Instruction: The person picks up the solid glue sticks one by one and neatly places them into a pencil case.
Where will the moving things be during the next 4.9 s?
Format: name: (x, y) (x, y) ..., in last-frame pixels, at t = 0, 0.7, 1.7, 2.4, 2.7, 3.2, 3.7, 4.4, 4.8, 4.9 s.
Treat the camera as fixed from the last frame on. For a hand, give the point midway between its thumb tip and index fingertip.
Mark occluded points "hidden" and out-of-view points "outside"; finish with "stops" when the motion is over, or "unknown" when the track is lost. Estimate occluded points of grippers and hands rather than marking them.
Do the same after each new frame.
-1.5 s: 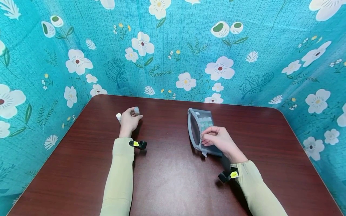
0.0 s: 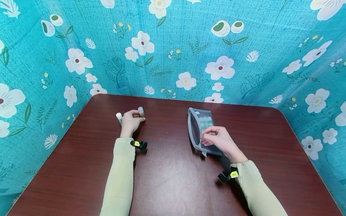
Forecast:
amber glue stick with translucent cap: (142, 113) (144, 110) (150, 109) (158, 108) (162, 108) (168, 109) (174, 113) (180, 118) stops
left hand: (145, 115) (148, 114) (154, 112) (162, 111) (165, 112) (171, 114) (177, 117) (183, 122) stops

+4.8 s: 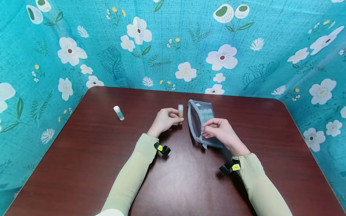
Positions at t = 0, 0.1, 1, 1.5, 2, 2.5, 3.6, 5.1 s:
amber glue stick with translucent cap: (181, 113) (181, 113) (188, 114) (195, 118) (198, 120) stops
left hand: (184, 117) (185, 117) (191, 116) (193, 117) (190, 116) (186, 111) (171, 105) (141, 101)

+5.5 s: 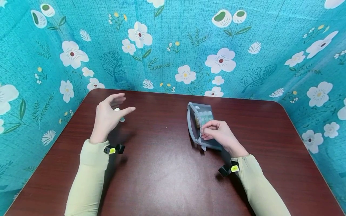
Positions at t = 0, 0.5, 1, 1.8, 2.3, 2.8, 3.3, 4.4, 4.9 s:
green glue stick with white cap: (120, 116) (120, 116) (120, 116) (120, 115) (120, 115) (119, 115) (119, 114) (123, 111) (127, 111)
left hand: (131, 100) (120, 100) (118, 104) (121, 111) (122, 114) (123, 116) (123, 116) (126, 113) (130, 114)

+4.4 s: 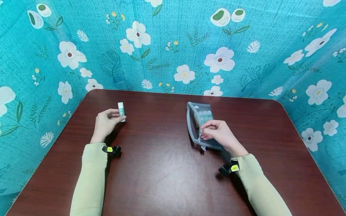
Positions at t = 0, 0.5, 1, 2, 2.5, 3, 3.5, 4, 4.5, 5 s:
green glue stick with white cap: (122, 112) (126, 112) (133, 113) (146, 117) (153, 118) (161, 118) (168, 117) (175, 118) (180, 117) (185, 118)
left hand: (125, 114) (129, 115) (136, 116) (149, 121) (156, 121) (164, 121) (171, 120) (178, 121) (183, 121) (188, 121)

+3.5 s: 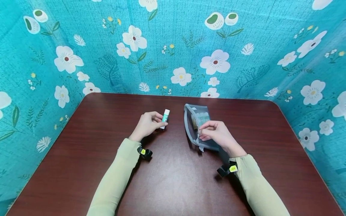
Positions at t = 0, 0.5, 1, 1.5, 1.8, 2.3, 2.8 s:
green glue stick with white cap: (165, 119) (172, 119) (177, 119) (182, 119) (184, 120) (186, 121) hidden
left hand: (168, 122) (175, 123) (180, 123) (185, 122) (187, 122) (190, 123) unknown

